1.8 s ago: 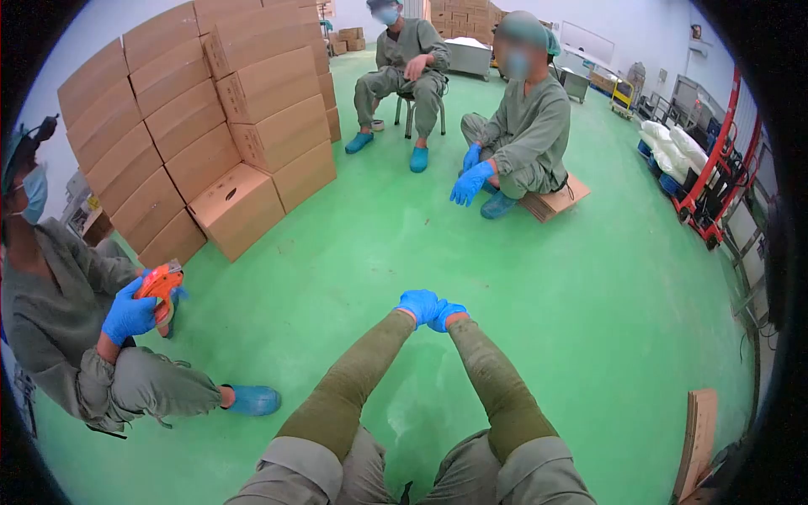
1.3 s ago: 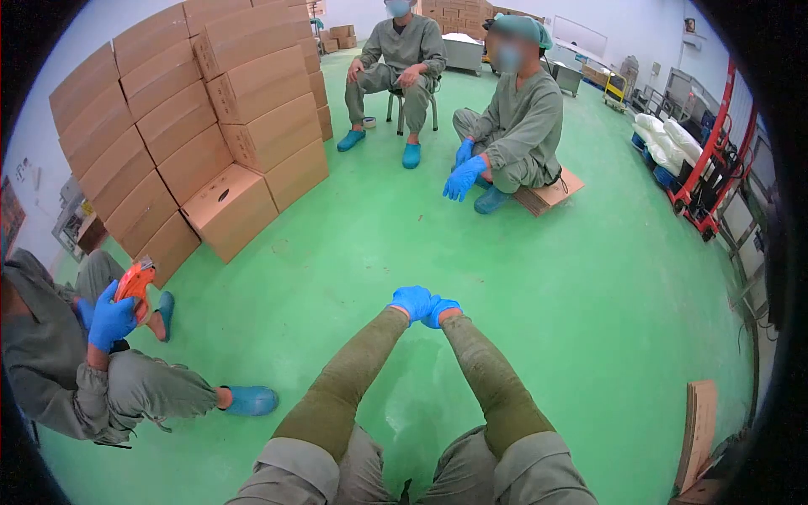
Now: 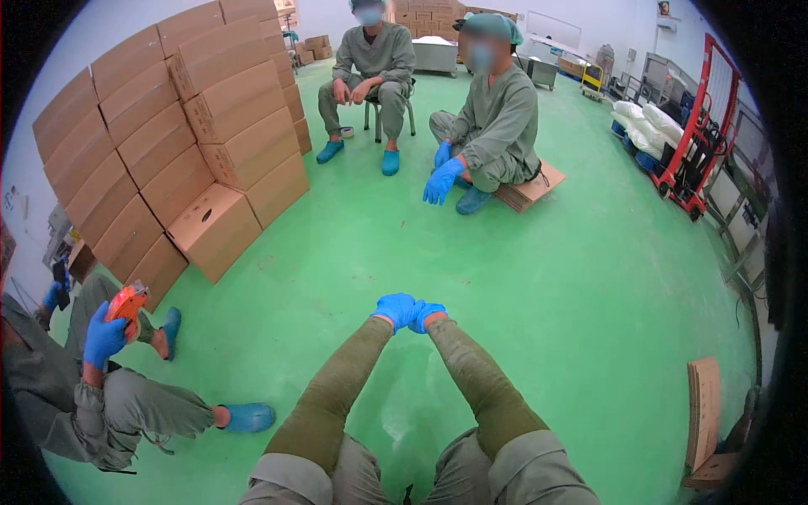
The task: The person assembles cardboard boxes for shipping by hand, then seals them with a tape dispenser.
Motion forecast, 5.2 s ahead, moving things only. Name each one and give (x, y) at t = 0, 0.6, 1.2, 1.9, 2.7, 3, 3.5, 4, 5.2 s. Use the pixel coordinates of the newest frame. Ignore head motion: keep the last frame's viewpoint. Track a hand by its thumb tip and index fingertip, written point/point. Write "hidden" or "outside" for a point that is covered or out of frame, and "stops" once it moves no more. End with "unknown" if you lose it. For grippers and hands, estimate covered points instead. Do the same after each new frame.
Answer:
left hand: (422, 305)/(408, 311) (423, 306)/(409, 314) (422, 305)/(408, 312) (423, 307)/(409, 314) (423, 305)/(408, 313) (423, 304)/(409, 312) (423, 305)/(408, 312) (415, 266)/(406, 235) (379, 334)/(370, 328)

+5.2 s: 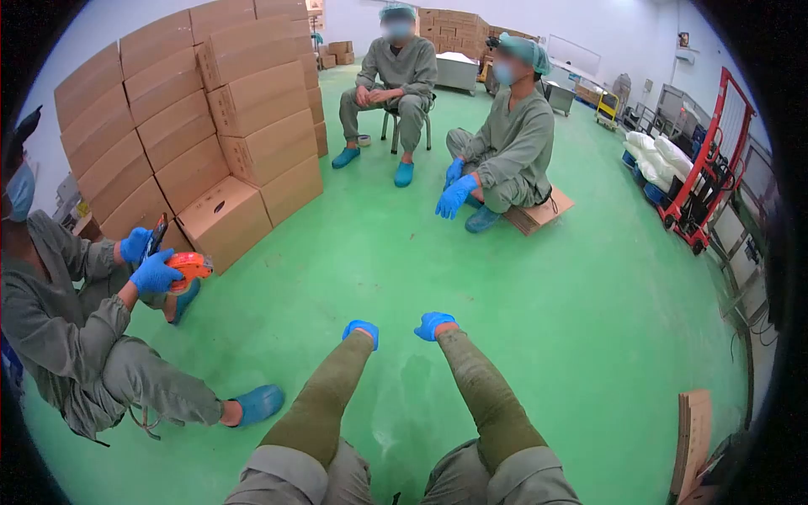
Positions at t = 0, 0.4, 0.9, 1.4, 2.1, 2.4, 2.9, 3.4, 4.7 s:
left hand: (382, 341)/(374, 335) (406, 336)/(397, 328) (403, 334)/(392, 327) unknown

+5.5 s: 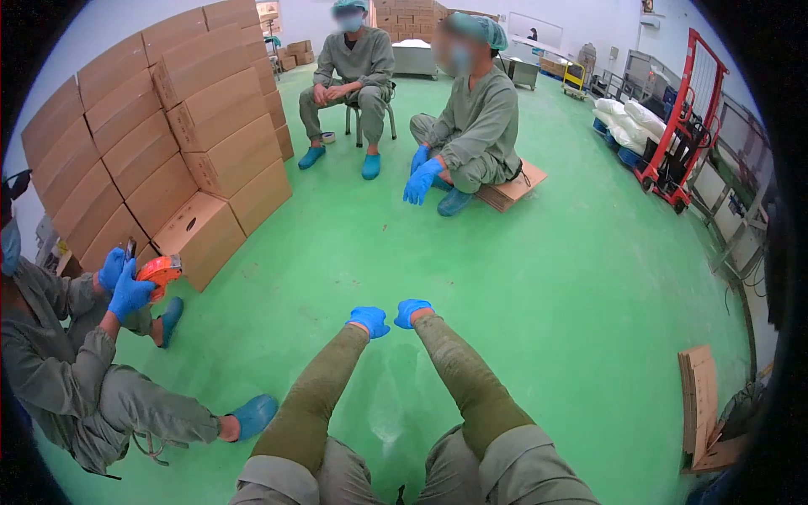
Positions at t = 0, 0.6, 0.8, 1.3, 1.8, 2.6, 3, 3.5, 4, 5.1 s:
left hand: (388, 330)/(377, 324) (388, 329)/(379, 323) (388, 329)/(378, 323) (383, 323)/(377, 324) (384, 327)/(377, 324) (379, 347)/(376, 345) (380, 331)/(377, 326) stops
right hand: (395, 320)/(403, 315) (393, 320)/(402, 314) (392, 321)/(401, 315) (396, 316)/(402, 314) (391, 318)/(401, 314) (398, 339)/(408, 334) (399, 323)/(410, 317) stops

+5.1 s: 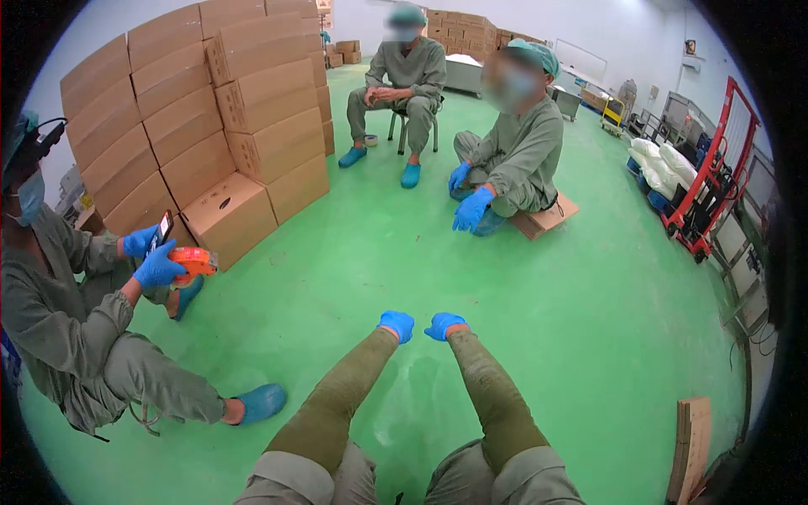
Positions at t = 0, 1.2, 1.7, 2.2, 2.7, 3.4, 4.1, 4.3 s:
right hand: (426, 330)/(436, 325) (424, 336)/(435, 330) (416, 343)/(428, 337) (435, 328)/(438, 327) (431, 319)/(436, 321) (428, 320)/(435, 321) (419, 314)/(434, 318) (416, 310)/(434, 320)

